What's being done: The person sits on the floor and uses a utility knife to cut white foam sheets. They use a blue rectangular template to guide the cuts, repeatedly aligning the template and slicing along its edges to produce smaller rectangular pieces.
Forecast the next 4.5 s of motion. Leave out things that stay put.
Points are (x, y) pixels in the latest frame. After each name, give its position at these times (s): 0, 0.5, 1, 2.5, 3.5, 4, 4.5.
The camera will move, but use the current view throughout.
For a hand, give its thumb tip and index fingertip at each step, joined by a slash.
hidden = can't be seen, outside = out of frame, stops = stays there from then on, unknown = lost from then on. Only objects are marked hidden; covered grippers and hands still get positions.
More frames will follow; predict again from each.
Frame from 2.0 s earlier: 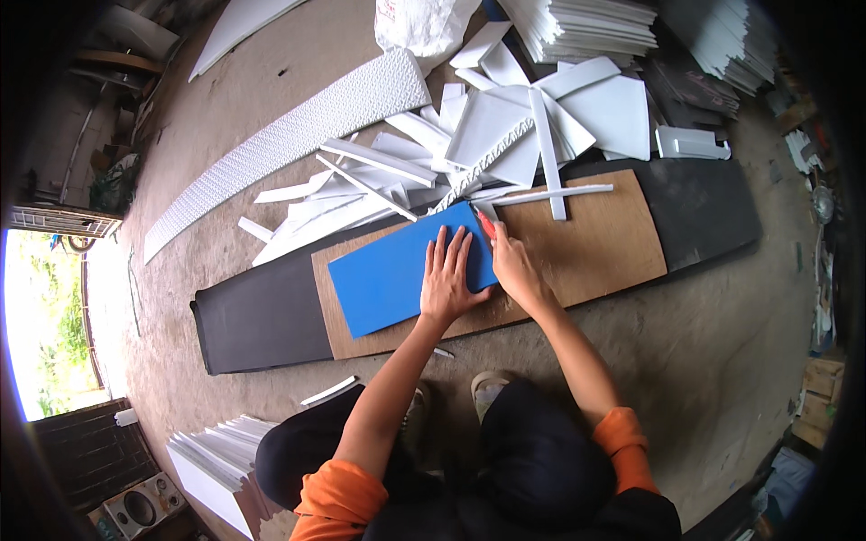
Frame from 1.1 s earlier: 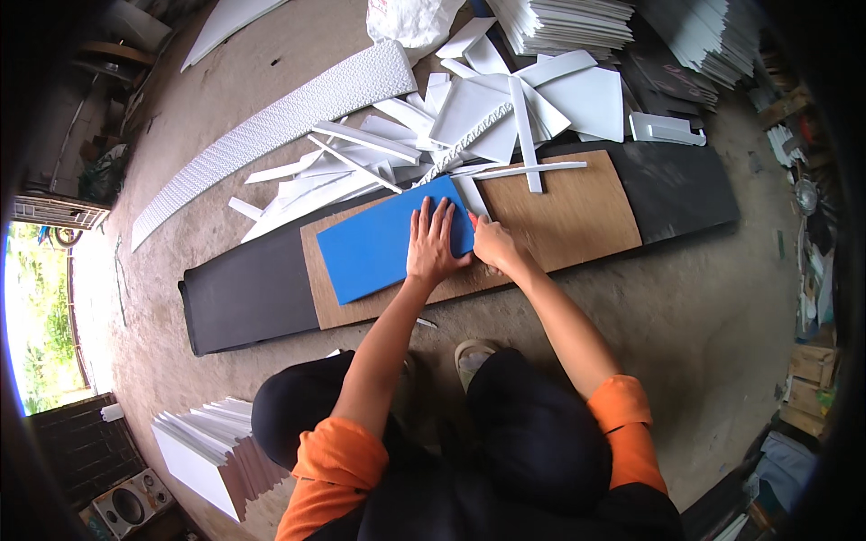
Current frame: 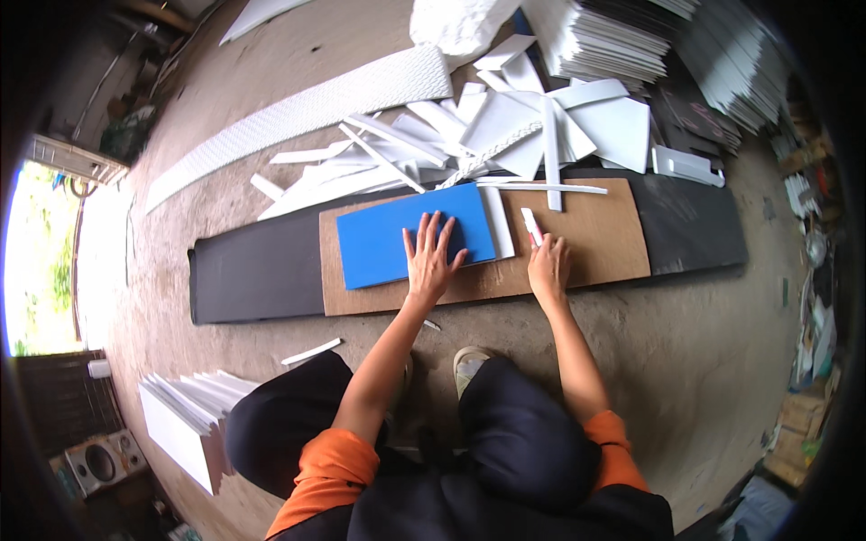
blue rectangular template: (413, 237) (342, 244) (295, 279) stops
red utility knife: (533, 227) (532, 254) (532, 254) hidden (534, 237) (549, 241) (530, 238)
white rectangular foam piece: (494, 222) (494, 222) (494, 222) (429, 238) (395, 225) (407, 213) (401, 215)
left hand: (463, 250)/(448, 217) (323, 283)/(293, 286) (324, 293)/(289, 298) (502, 224)/(476, 187) (476, 215)/(478, 198) (494, 194)/(494, 179) (474, 202)/(478, 192)
right hand: (536, 245)/(548, 237) (405, 236)/(405, 200) (353, 262)/(339, 230) (527, 228)/(527, 225) (534, 262)/(550, 246) (550, 255)/(549, 239) (532, 264)/(539, 261)

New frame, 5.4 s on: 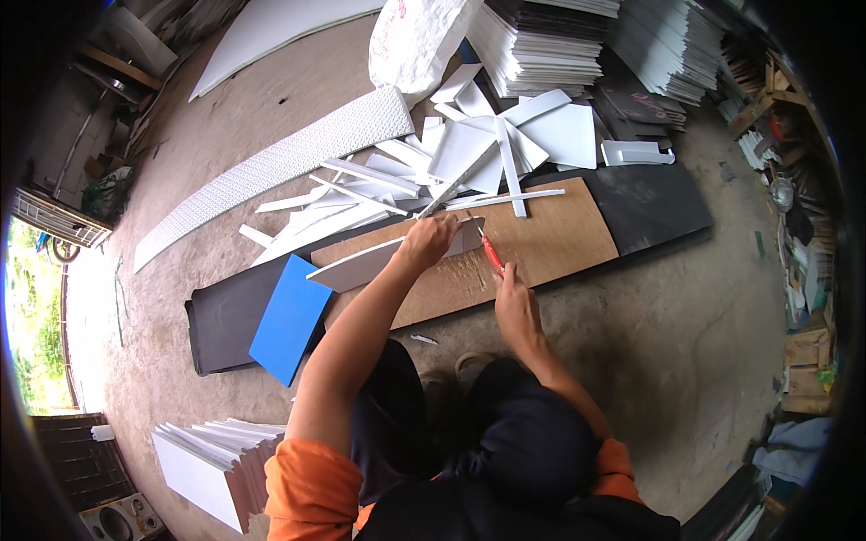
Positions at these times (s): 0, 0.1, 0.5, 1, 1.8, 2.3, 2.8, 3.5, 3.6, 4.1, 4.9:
red utility knife: (491, 254) (491, 253) (488, 254) (483, 252) (477, 251) (471, 249) (474, 259) (473, 263) (472, 268) (478, 273) (467, 167)
white rectangular foam piece: (383, 260) (384, 260) (384, 261) (384, 261) (383, 260) (383, 258) (385, 254) (389, 254) (385, 255) (390, 249) (342, 194)
left hand: (457, 229)/(447, 223) (457, 229)/(449, 223) (460, 227)/(452, 223) (459, 227)/(452, 223) (452, 225)/(448, 221) (463, 230)/(454, 213) (463, 225)/(453, 214) (464, 230)/(453, 220) (462, 227)/(450, 219) (462, 224)/(450, 214) (277, 203)/(258, 199)
right hand: (497, 278)/(505, 275) (497, 277)/(506, 272) (493, 279)/(503, 271) (492, 282)/(497, 274) (487, 276)/(492, 272) (481, 269)/(486, 266) (481, 280)/(488, 276) (480, 281)/(485, 279) (481, 287)/(486, 285) (487, 293)/(491, 291) (478, 172)/(479, 178)

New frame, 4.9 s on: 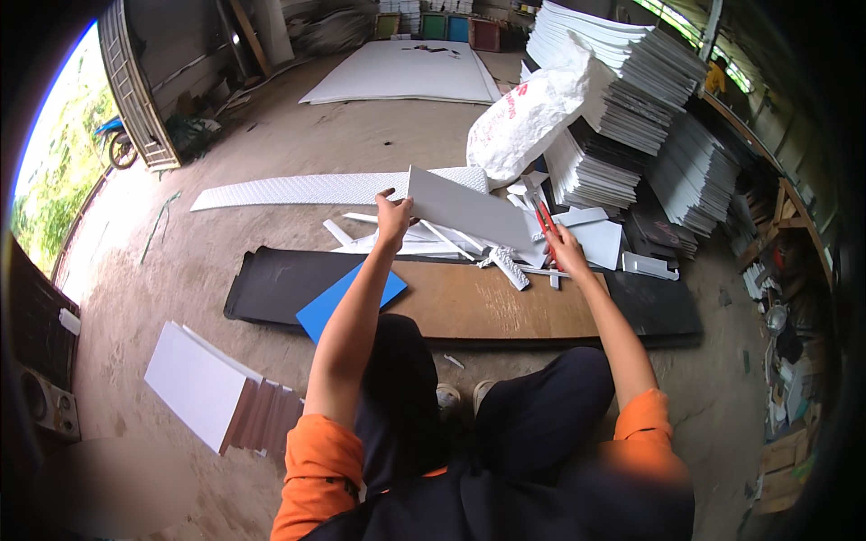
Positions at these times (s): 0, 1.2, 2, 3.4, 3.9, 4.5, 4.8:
blue rectangular template: (338, 300) (338, 300) (338, 300) (433, 274) (461, 298) (457, 286) (452, 295)
red utility knife: (545, 223) (533, 300) stops
white rectangular foam piece: (467, 210) (470, 248) (457, 285) (459, 314) (459, 287) (459, 255) (454, 278)
left hand: (411, 198)/(393, 190) (477, 295)/(475, 292) (419, 294)/(401, 284) (382, 296)/(372, 274) (409, 308)/(403, 289) (403, 281)/(397, 268) (400, 294)/(382, 273)
right hand: (547, 231)/(545, 238) (495, 289)/(500, 284) (502, 291)/(513, 272) (486, 281)/(495, 263) (508, 315)/(518, 296) (507, 284)/(510, 281) (504, 301)/(509, 297)

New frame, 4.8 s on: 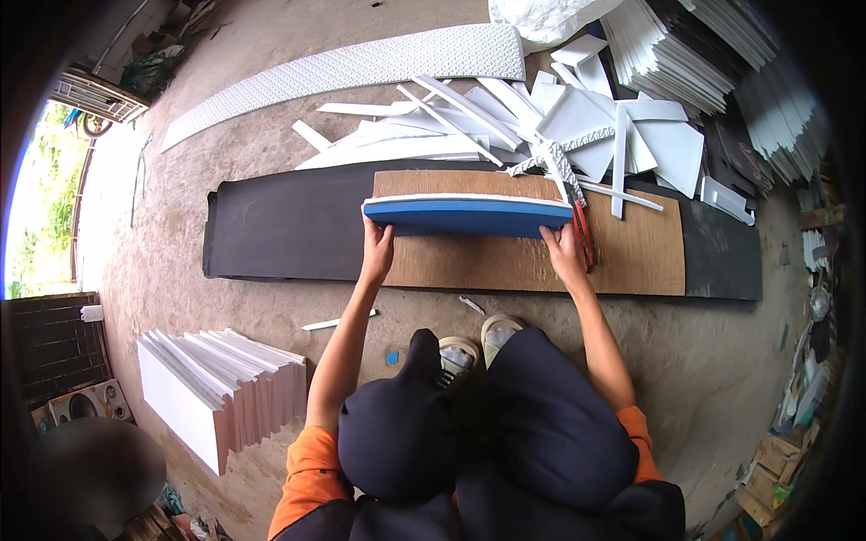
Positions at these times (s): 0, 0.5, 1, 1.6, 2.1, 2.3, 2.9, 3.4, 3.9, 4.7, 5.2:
blue rectangular template: (467, 220) (469, 222) (472, 224) (455, 201) (455, 182) stops
white rectangular foam piece: (467, 202) (468, 206) (468, 211) (468, 255) (583, 167) (615, 166) (135, 258) (168, 405) (181, 398) (164, 389) (164, 389)
left hand: (391, 225)/(365, 196) (401, 230)/(372, 202) (378, 221)/(356, 208) (367, 219)/(371, 218) (394, 217)/(374, 213) (417, 227)/(387, 214) (184, 316)/(145, 304) (177, 434)/(165, 427) (193, 418)/(183, 422) (279, 281)/(242, 241) (397, 155)/(390, 125)
right hand: (541, 230)/(548, 221) (540, 234)/(552, 229) (574, 217)/(588, 192) (553, 192)/(532, 192) (638, 197)/(636, 189) (674, 210)/(681, 200) (276, 281)/(275, 198) (183, 388)/(161, 352) (192, 389)/(171, 354) (427, 206)/(416, 173) (554, 129)/(548, 121)

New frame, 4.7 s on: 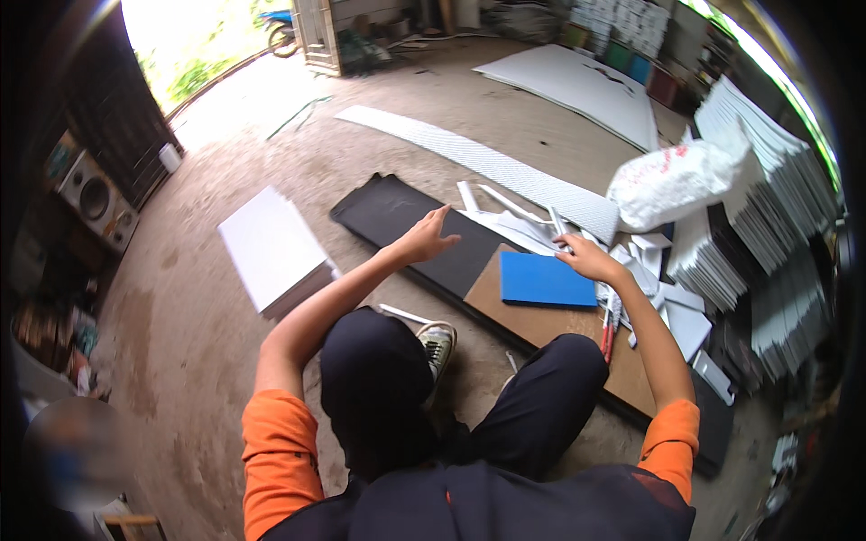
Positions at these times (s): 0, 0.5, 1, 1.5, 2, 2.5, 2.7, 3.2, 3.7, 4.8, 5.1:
long textured white foam strip: (487, 161) (487, 161) (504, 188) (511, 189) (511, 189) (524, 219) (540, 228) (623, 186) (618, 233) (632, 256) (665, 228)
left hand: (458, 239)/(446, 206) (529, 239)/(534, 220) (551, 219)/(551, 206) (557, 216)/(562, 199) (560, 212)/(561, 191) (535, 211)/(546, 201) (552, 221)/(564, 214) (620, 193)/(645, 184) (635, 259)/(660, 252) (604, 229)/(606, 221) (676, 209)/(669, 195)
right hand: (557, 256)/(556, 241) (618, 273)/(616, 268) (602, 246)/(615, 247) (616, 228)/(618, 231) (617, 220)/(614, 225) (650, 269)/(647, 270) (673, 292)/(668, 293) (747, 340)/(742, 325) (693, 290)/(686, 283) (728, 318)/(704, 306) (752, 280)/(742, 298)

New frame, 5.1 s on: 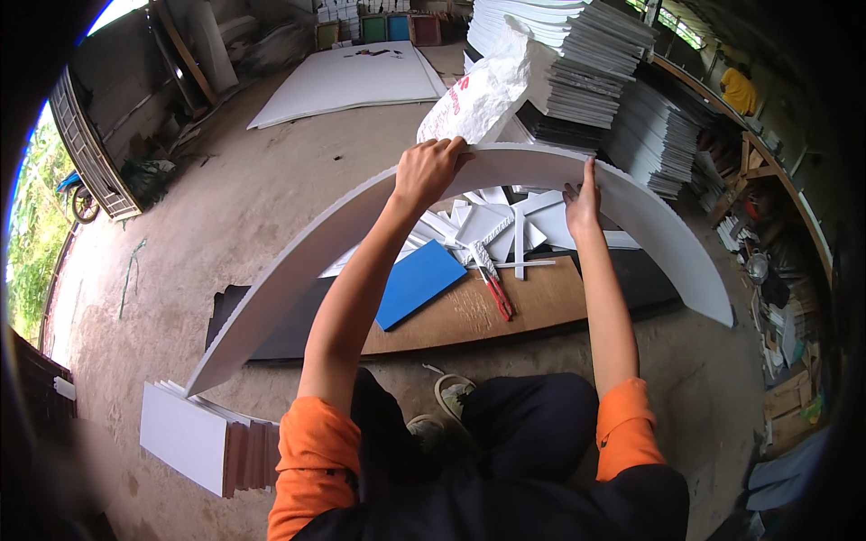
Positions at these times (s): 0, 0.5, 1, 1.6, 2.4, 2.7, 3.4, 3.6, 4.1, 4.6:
long textured white foam strip: (480, 164) (469, 204) (435, 263) (433, 250) (406, 180) (382, 138) (326, 114) (314, 100) (381, 173) (439, 160)
left hand: (472, 157)/(457, 149) (466, 178)/(443, 180) (454, 202)/(440, 214) (445, 292)/(431, 236) (419, 223)/(430, 191) (324, 191)/(306, 179) (277, 158)/(267, 151) (268, 149)/(260, 142) (366, 209)/(356, 189) (412, 177)/(418, 174)
right hand: (591, 159)/(592, 174) (512, 199)/(559, 181) (479, 296)/(476, 245) (511, 239)/(494, 218) (448, 164)/(461, 155) (418, 139)/(430, 117) (371, 100)/(384, 93) (383, 129)/(408, 107) (427, 163)/(438, 138) (485, 212)/(473, 183)

